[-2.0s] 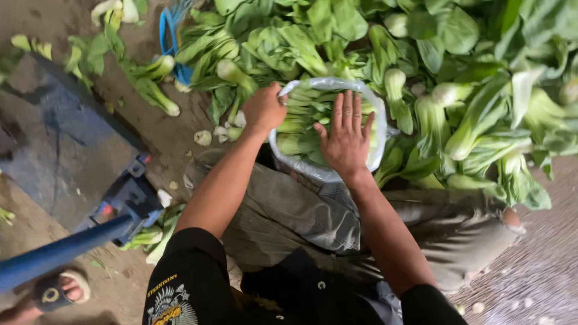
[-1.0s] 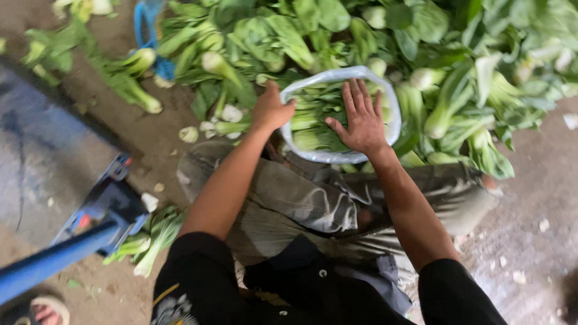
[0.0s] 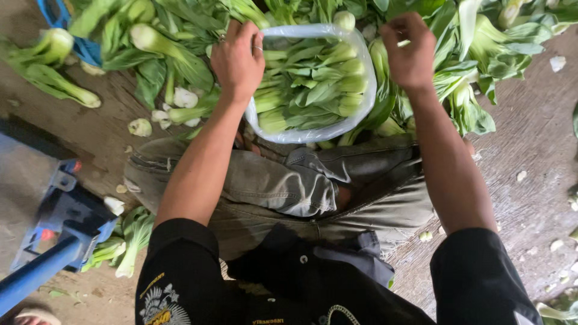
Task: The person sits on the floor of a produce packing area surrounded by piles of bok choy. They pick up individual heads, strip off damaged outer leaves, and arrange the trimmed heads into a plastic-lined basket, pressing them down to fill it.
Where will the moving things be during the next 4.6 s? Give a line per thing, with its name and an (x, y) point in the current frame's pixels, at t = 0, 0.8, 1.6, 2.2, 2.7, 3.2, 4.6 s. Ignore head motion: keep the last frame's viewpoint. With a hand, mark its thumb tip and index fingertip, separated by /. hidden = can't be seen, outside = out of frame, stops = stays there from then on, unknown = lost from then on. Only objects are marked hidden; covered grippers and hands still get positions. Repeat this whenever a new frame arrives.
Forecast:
bunch of bok choy heads: hidden (408, 118) (326, 97) (373, 147) (370, 171) (332, 123) (330, 104)
left hand: (261, 38)/(254, 38) (333, 101)/(326, 55) (352, 125)/(348, 58) (378, 189)/(370, 121) (384, 220)/(369, 142) (354, 150)/(338, 93) (345, 127)/(320, 97)
right hand: (386, 35)/(388, 35) (402, 121)/(409, 105) (415, 95)/(432, 59) (379, 162)/(397, 130) (401, 208)/(400, 160) (396, 135)/(386, 102) (329, 113)/(369, 71)

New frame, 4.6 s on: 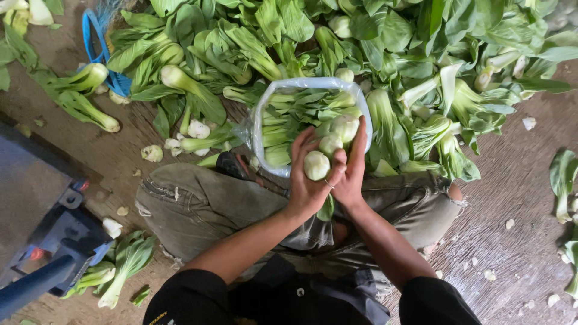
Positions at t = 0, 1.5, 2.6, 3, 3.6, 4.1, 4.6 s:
bunch of bok choy heads: (331, 146) (341, 156) (311, 151) (320, 156) (334, 149) (340, 155) (335, 159)
left hand: (344, 168)/(322, 140) (350, 210)/(330, 129) (330, 182)/(314, 121) (337, 194)/(318, 120) (349, 201)/(322, 121) (349, 217)/(322, 127) (294, 146)/(320, 117)
right hand: (330, 154)/(366, 120) (320, 196)/(372, 129) (369, 113)/(392, 97) (413, 121)/(436, 100) (351, 143)/(365, 113) (334, 213)/(369, 122) (355, 184)/(340, 147)

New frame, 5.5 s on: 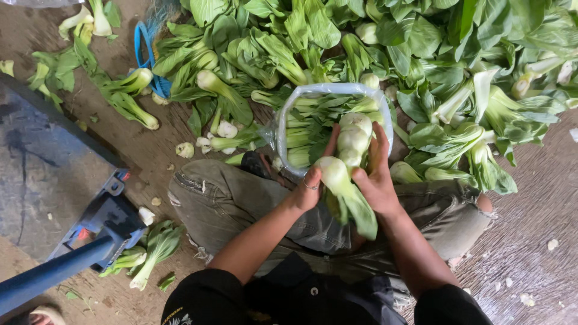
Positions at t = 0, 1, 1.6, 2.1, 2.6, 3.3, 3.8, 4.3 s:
bunch of bok choy heads: (349, 162) (334, 161) (353, 160) (339, 164) (341, 169) (352, 172) (358, 173) hidden
left hand: (313, 169)/(338, 125) (314, 165)/(318, 127) (334, 173)/(331, 129) (294, 165)/(331, 123) (317, 197)/(333, 150) (333, 220)/(348, 145) (366, 202)/(352, 153) outside/(354, 268)
right hand: (352, 170)/(376, 122) (322, 200)/(357, 132) (341, 205)/(342, 170) (362, 190)/(375, 141) (343, 182)/(383, 133) (332, 187)/(373, 136) unknown

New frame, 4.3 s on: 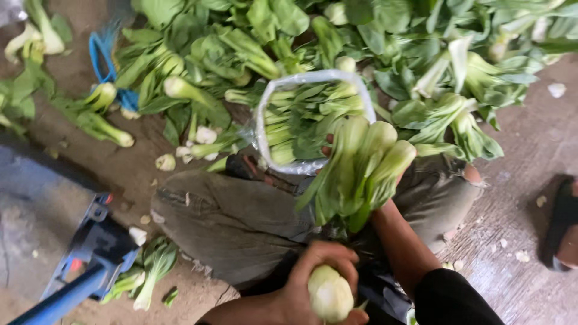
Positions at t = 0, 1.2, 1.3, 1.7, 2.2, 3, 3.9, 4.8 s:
bunch of bok choy heads: hidden (358, 166) (359, 171) (350, 171) (344, 164) (342, 161) (343, 183) (366, 189)
left hand: (366, 314)/(351, 257) (378, 208)/(369, 195) (380, 226)/(371, 213) (356, 224)/(330, 200) (360, 196)/(346, 174) (356, 188)/(334, 164) (310, 163)/(294, 136) (330, 164)/(317, 141)

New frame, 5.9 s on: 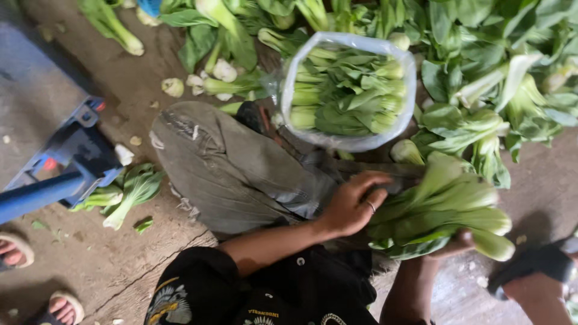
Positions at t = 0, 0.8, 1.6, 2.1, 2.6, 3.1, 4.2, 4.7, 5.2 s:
clear plastic bag of bok choy: (348, 91) (348, 91) (348, 100) (338, 95) stops
bunch of bok choy heads: (438, 212) (458, 164) (335, 92) (323, 91) (332, 78) (326, 84) (325, 86) (325, 91) (325, 91)
left hand: (379, 190)/(387, 177) (297, 78)/(290, 64) (301, 60)/(299, 59) (282, 56)/(280, 54) (265, 108)/(267, 97) (265, 108)/(260, 97) (281, 83)/(276, 71) (265, 49)/(264, 41) (291, 32)/(290, 30)
right hand: (471, 234)/(462, 187) (483, 182)/(486, 139) (313, 120)/(326, 73) (299, 138)/(293, 59) (297, 122)/(283, 93) (284, 137)/(296, 126) (320, 73)/(321, 63) (428, 96)/(435, 82) (309, 53)/(318, 44)

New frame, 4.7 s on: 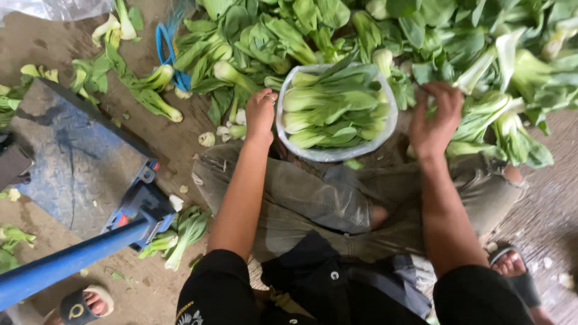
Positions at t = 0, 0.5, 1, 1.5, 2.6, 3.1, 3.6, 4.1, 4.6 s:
left hand: (273, 95)/(272, 90) (292, 77)/(291, 75) (307, 75)/(307, 75) (298, 73)/(297, 69) (346, 119)/(335, 79) (347, 123)/(342, 96) (320, 59)/(320, 43) (323, 149)/(324, 140) (333, 94)/(321, 67)
right hand: (421, 94)/(422, 81) (310, 88)/(316, 79) (319, 95)/(311, 82) (304, 90)/(301, 77) (384, 109)/(389, 105) (391, 107)/(397, 103) (357, 136)/(359, 125) (359, 165)/(358, 159) (410, 114)/(405, 114)

